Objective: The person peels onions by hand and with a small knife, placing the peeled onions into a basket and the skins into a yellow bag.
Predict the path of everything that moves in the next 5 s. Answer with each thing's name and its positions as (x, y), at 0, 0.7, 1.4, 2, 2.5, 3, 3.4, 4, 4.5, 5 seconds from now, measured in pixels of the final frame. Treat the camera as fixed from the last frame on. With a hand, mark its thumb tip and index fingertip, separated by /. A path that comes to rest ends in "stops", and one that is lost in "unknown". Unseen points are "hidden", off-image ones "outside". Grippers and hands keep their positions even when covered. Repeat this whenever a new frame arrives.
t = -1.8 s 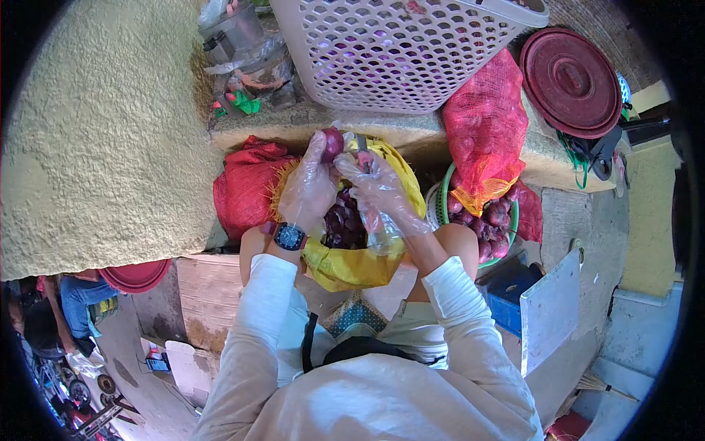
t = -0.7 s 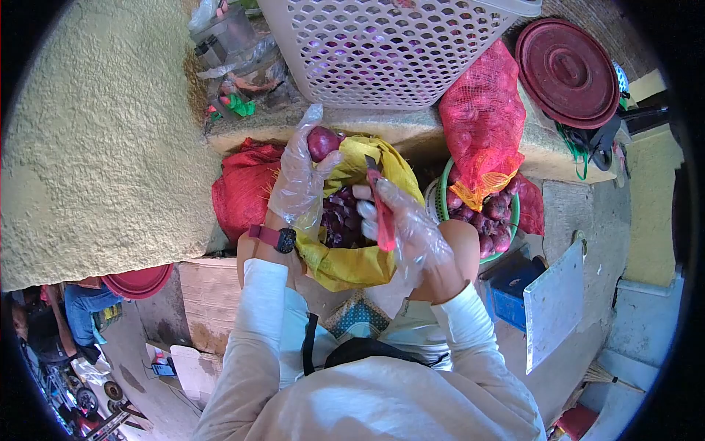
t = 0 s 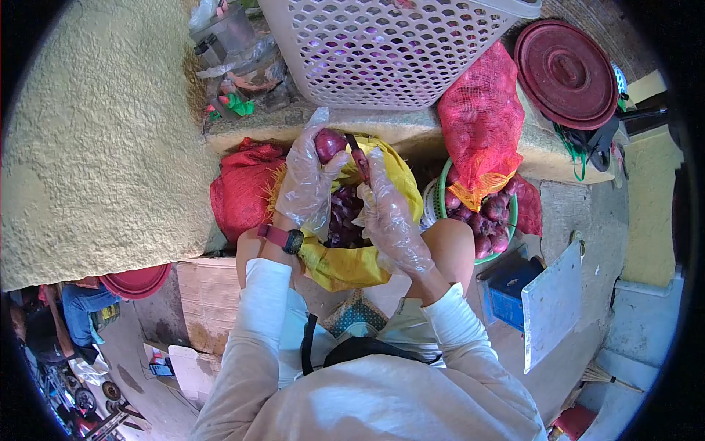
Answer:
red onion: (329, 146) (331, 148) (331, 149) (331, 150) (326, 156) (332, 165) (335, 168) (330, 173) (300, 154) (301, 159)
red utility knife: (360, 162) (357, 160) (356, 166) (357, 169) (390, 153) (371, 149) (375, 149) (380, 151) (368, 174) (370, 164)
left hand: (346, 156)/(323, 126) (346, 157)/(326, 127) (343, 157)/(327, 128) (344, 156)/(327, 132) (328, 156)/(332, 139) (338, 162)/(342, 149) (340, 163)/(344, 152) (335, 169)/(339, 161) (291, 142)/(301, 141) (282, 137)/(309, 139)
right hand: (368, 198)/(378, 152) (368, 212)/(377, 155) (356, 211)/(373, 159) (365, 206)/(373, 163) (366, 167)/(368, 168) (354, 164)/(358, 171) (358, 168)/(363, 176) (360, 170)/(366, 176) (355, 189)/(360, 192) (373, 161)/(359, 160)

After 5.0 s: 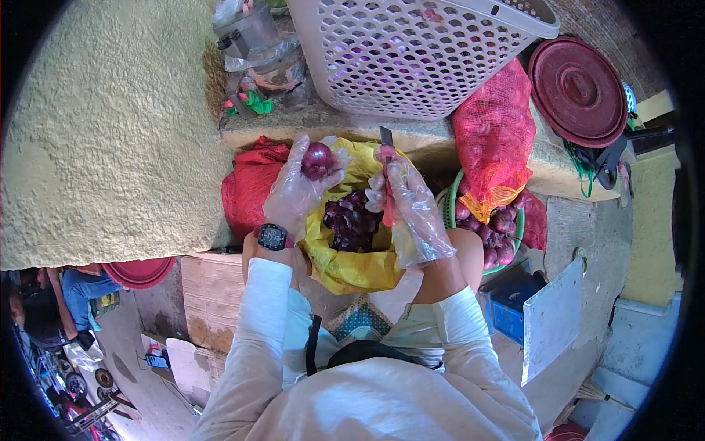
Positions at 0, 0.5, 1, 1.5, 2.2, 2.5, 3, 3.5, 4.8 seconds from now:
red onion: (318, 161) (331, 155) (332, 148) (333, 152) (338, 157) (343, 162) (313, 150) (337, 157) (322, 156)
red utility knife: (388, 171) (362, 148) (367, 143) (376, 143) (377, 147) (375, 148) (375, 155) (374, 151) (362, 158)
left hand: (302, 138)/(327, 142) (314, 141)/(333, 142) (331, 143)/(334, 127) (333, 147)/(333, 133) (323, 134)/(349, 144) (335, 143)/(351, 148) (299, 131)/(315, 137) (333, 150)/(336, 144) (309, 137)/(322, 136)
right hand: (391, 168)/(377, 166) (336, 168)/(344, 158) (349, 160)/(351, 161) (362, 152)/(361, 154) (346, 168)/(357, 143) (351, 162)/(354, 155) (356, 174)/(360, 175) (349, 160)/(352, 163) (368, 156)/(365, 166)

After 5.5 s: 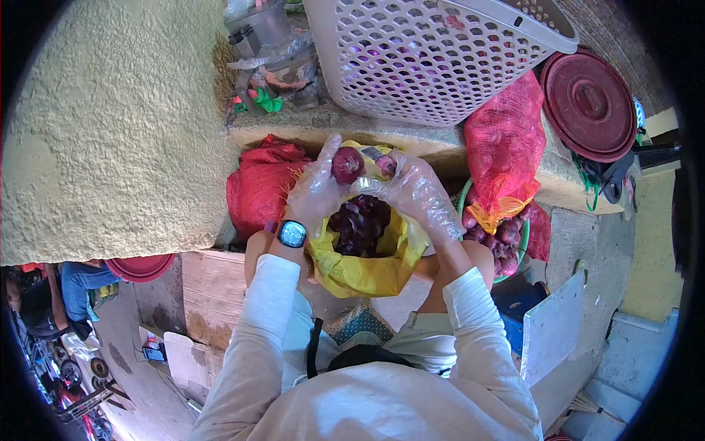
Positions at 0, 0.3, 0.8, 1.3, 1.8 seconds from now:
red onion: (347, 165) (355, 171) (360, 174) (355, 172) (352, 171)
red utility knife: (384, 164) (382, 169) (382, 176) (376, 176) (374, 176)
left hand: (339, 155)/(340, 150) (362, 182)/(351, 145) (364, 200)/(353, 139) (364, 176)/(356, 153) (332, 151)/(354, 156)

